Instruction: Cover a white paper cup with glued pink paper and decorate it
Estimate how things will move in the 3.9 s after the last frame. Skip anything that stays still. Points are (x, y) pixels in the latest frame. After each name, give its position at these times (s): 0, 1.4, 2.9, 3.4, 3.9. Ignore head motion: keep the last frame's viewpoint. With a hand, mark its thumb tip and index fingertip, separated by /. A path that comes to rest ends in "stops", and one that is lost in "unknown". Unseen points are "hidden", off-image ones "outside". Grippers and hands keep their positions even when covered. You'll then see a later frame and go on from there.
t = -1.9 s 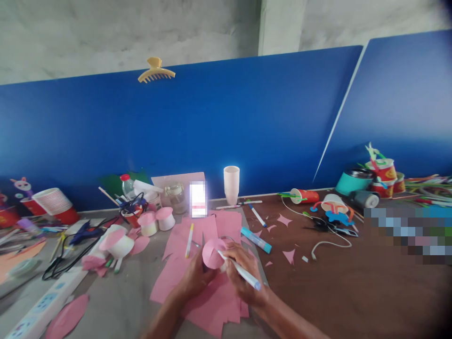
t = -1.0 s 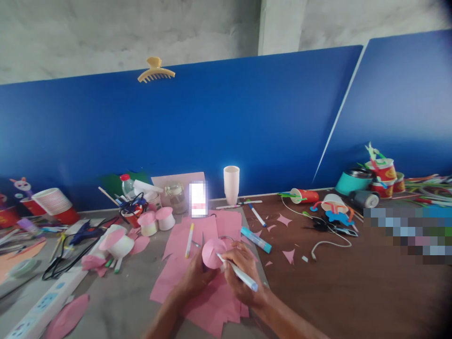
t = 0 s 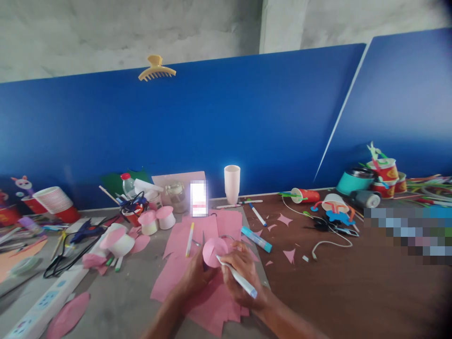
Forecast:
white marker with pale blue end: (237, 277) (235, 280) (240, 273) (238, 276) (248, 255)
right hand: (227, 264)/(217, 264) (223, 267)/(214, 267) (229, 262)/(222, 265) (227, 265)/(220, 268) (238, 244)/(235, 228)

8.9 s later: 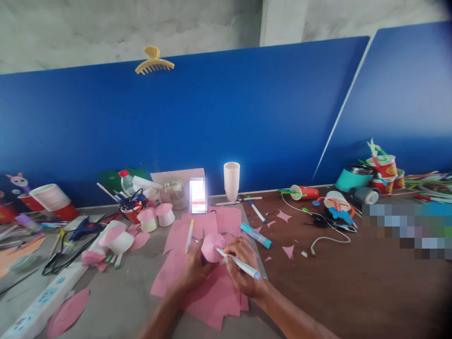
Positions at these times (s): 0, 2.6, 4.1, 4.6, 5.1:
white marker with pale blue end: (239, 264) (244, 254) (232, 269) stops
right hand: (229, 255)/(225, 258) (233, 246)/(227, 240) (222, 260)/(211, 256) stops

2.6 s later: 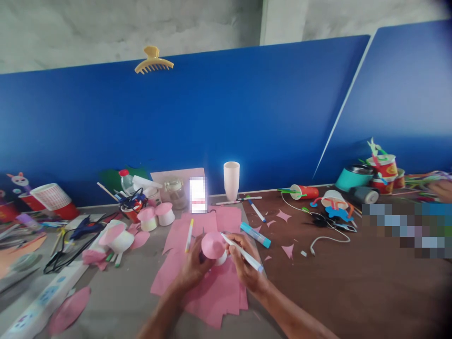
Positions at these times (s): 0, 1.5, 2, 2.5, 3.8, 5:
white marker with pale blue end: (243, 253) (231, 268) (231, 268) (229, 266) (236, 263) (241, 259)
right hand: (233, 245)/(227, 240) (221, 260)/(210, 255) (221, 259)/(210, 256) (220, 258)/(210, 254) (226, 253)/(222, 255) (230, 250)/(223, 241)

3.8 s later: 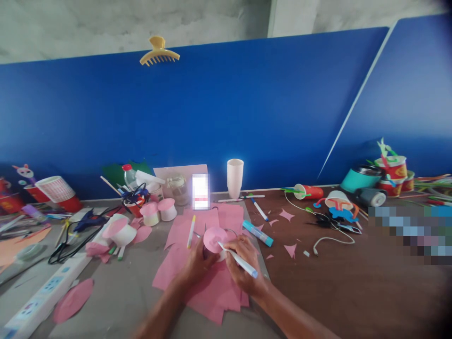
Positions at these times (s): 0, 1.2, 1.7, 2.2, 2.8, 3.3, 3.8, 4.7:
white paper cup with pink paper top: (215, 241) (216, 242) (216, 242) (216, 242) (214, 245) (213, 245) (191, 231) (181, 227)
white marker with pale blue end: (239, 260) (243, 256) (245, 247) (241, 245) (234, 248) (237, 246) (237, 247) (231, 250)
right hand: (229, 250)/(224, 252) (233, 247)/(226, 238) (237, 239)/(232, 228) (230, 242)/(230, 227) (227, 248)/(225, 232) (230, 244)/(229, 230) (230, 245)/(227, 231) (227, 249)/(221, 233)

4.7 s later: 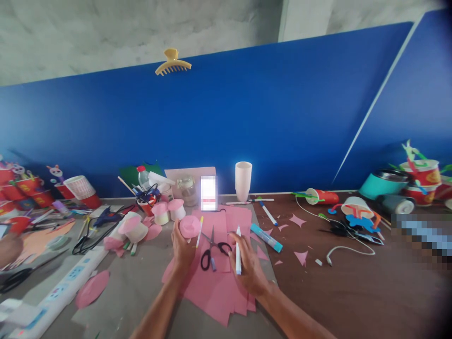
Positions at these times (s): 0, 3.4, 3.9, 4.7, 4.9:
white paper cup with pink paper top: (189, 227) (213, 245) (213, 245) (212, 244) (212, 240)
turquoise glue stick: (266, 238) (266, 238) (266, 238) (262, 222) (254, 223)
left hand: (194, 231)/(181, 219) (211, 240)/(204, 223) (211, 241)/(205, 225) (211, 242)/(202, 223) (212, 243)/(200, 222)
right hand: (234, 250)/(229, 234) (239, 258)/(226, 237) (239, 254)/(227, 239) (262, 228)/(259, 219) (256, 227)/(254, 219)

